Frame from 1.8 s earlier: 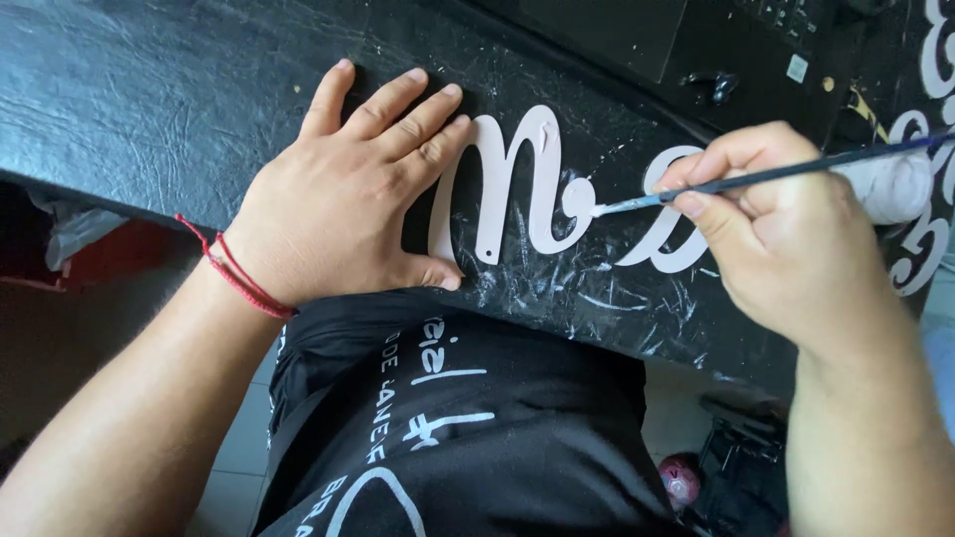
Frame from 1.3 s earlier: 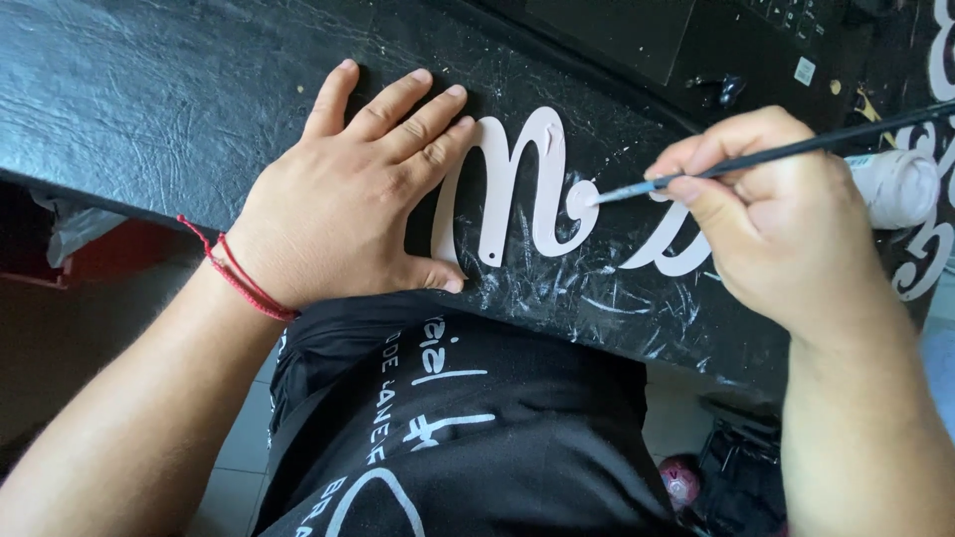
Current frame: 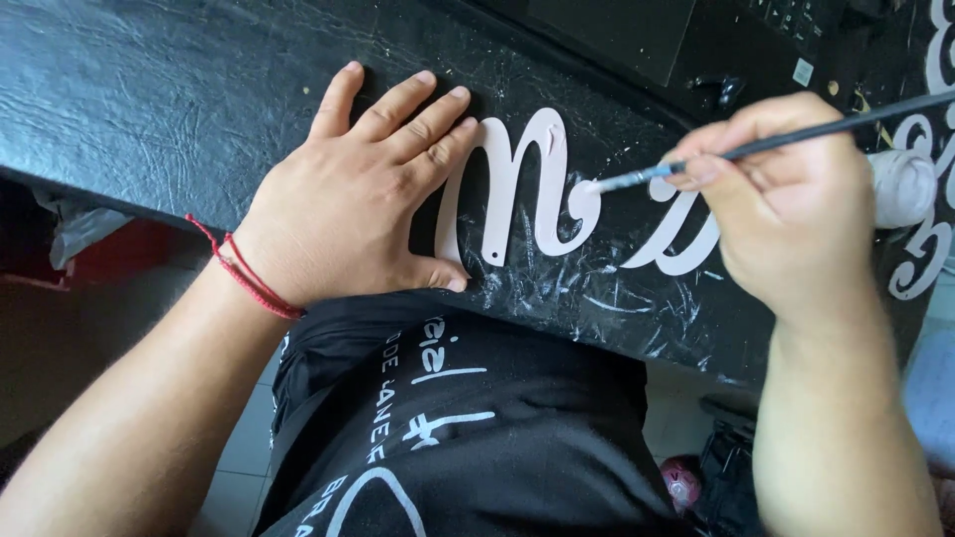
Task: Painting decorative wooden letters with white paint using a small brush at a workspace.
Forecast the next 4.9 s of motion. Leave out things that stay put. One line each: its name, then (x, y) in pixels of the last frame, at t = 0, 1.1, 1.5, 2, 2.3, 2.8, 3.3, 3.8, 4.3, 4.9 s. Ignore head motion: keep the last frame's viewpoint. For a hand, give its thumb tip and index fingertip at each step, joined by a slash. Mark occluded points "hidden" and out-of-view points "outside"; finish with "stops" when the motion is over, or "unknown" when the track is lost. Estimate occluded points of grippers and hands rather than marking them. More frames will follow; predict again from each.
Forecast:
small black-handled paintbrush: (770, 142) (770, 154) (781, 160) (747, 188) (674, 274) (591, 307) (605, 311) (762, 296) (758, 218) (790, 202)
right hand: (681, 157)/(713, 143) (682, 160)/(712, 155) (699, 156)/(729, 154) (692, 174)/(715, 176) (657, 270)/(681, 289) (560, 331)/(585, 313) (591, 319)/(599, 317) (747, 310)/(756, 294) (698, 207)/(705, 201) (716, 194)/(723, 190)

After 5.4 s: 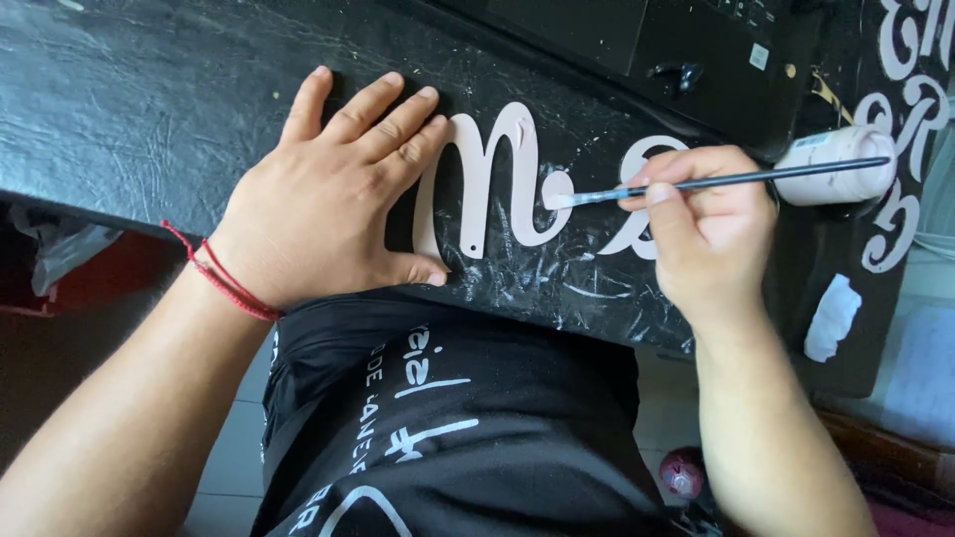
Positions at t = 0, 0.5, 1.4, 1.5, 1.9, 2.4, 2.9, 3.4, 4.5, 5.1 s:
small black-handled paintbrush: (719, 180) (745, 173) (727, 176) (730, 198) (715, 230) (743, 186) (705, 278) (707, 268) (720, 261) (667, 148)
right hand: (661, 178)/(664, 176) (673, 168)/(680, 167) (670, 170)/(673, 168) (668, 187)/(672, 185) (654, 205)/(666, 207) (675, 179)/(684, 183) (655, 245)/(667, 243) (648, 237)/(662, 238) (635, 231)/(650, 231) (588, 121)/(606, 132)

